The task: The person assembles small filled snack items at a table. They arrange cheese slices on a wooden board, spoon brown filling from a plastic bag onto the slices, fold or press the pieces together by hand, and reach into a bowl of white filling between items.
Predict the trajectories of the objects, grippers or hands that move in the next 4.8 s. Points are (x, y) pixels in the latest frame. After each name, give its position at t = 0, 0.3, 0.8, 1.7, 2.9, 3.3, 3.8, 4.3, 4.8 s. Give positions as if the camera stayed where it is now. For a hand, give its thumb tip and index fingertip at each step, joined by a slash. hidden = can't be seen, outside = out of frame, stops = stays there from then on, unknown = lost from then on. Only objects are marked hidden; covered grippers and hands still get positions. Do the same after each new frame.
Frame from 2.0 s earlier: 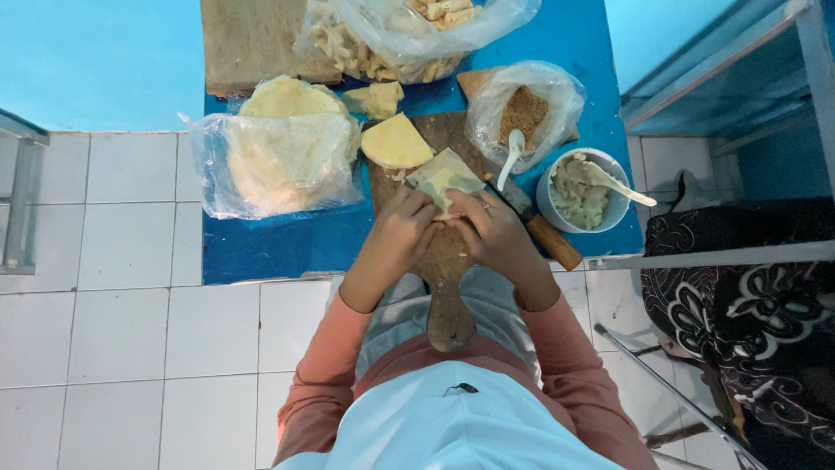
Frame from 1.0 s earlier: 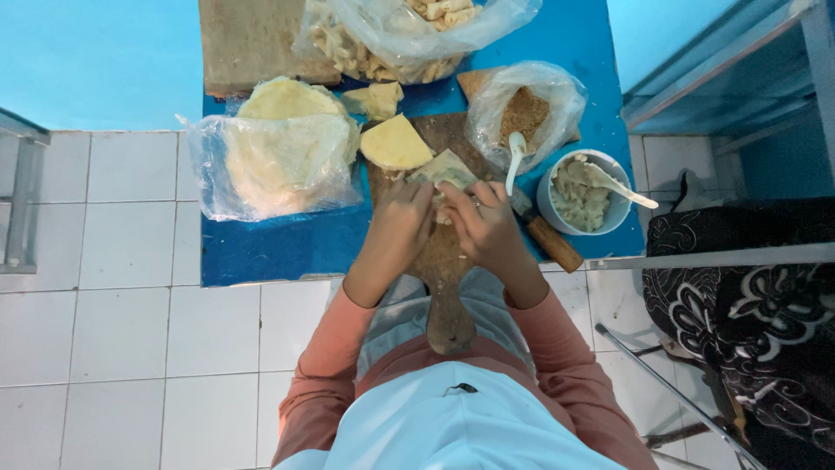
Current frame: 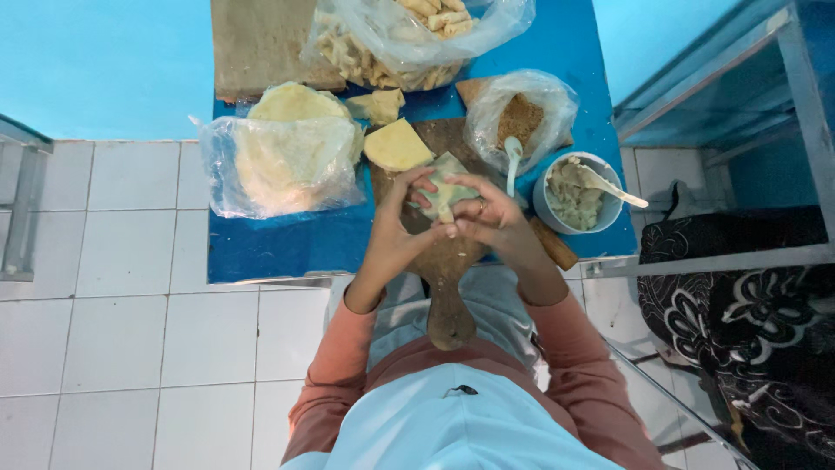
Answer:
small white plastic spoon: (513, 161) (513, 161) (514, 150) (520, 136) (527, 130) (541, 129) (484, 194) (462, 199) (523, 137)
left hand: (454, 229)/(430, 167) (421, 214)/(401, 169) (427, 212)/(417, 185) (430, 208)/(416, 187) (442, 203)/(429, 183) (422, 214)/(428, 175) (420, 202)/(424, 191) (426, 200)/(426, 189) (434, 205)/(434, 197)
right hand: (456, 225)/(449, 179) (491, 184)/(478, 136) (500, 172)/(516, 121) (541, 135)/(541, 105) (553, 122)/(560, 96) (577, 121)/(588, 96) (513, 190)/(517, 167) (486, 224)/(481, 214) (539, 174)/(557, 141)

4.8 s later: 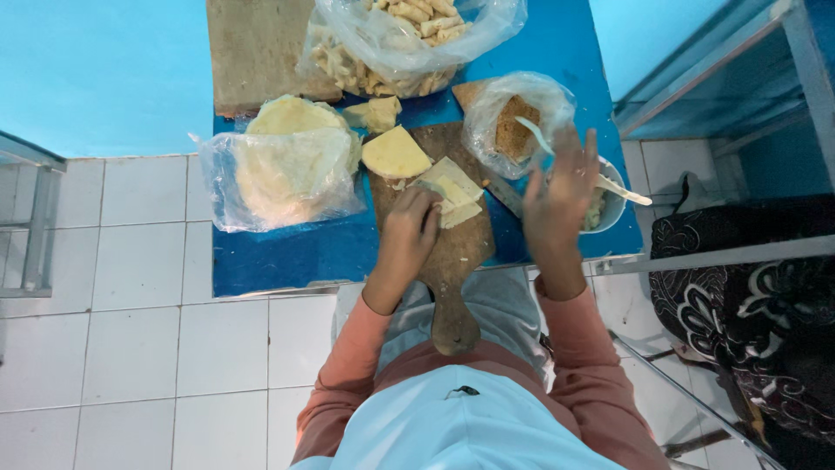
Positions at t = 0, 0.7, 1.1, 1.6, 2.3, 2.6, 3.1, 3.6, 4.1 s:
left hand: (436, 210)/(436, 201) (434, 215)/(440, 202) (435, 218)/(441, 205) (437, 220)/(436, 210) (435, 217)/(436, 205) (433, 208)/(436, 198) (432, 195)/(435, 187) (428, 192)/(431, 180) (442, 187)/(432, 155)
right hand: (540, 174)/(557, 141) (453, 209)/(454, 181) (460, 233)/(453, 197) (450, 226)/(453, 186) (452, 212)/(442, 182) (449, 205)/(441, 165) (445, 202)/(438, 161) (448, 191)/(438, 161) (463, 178)/(476, 135)

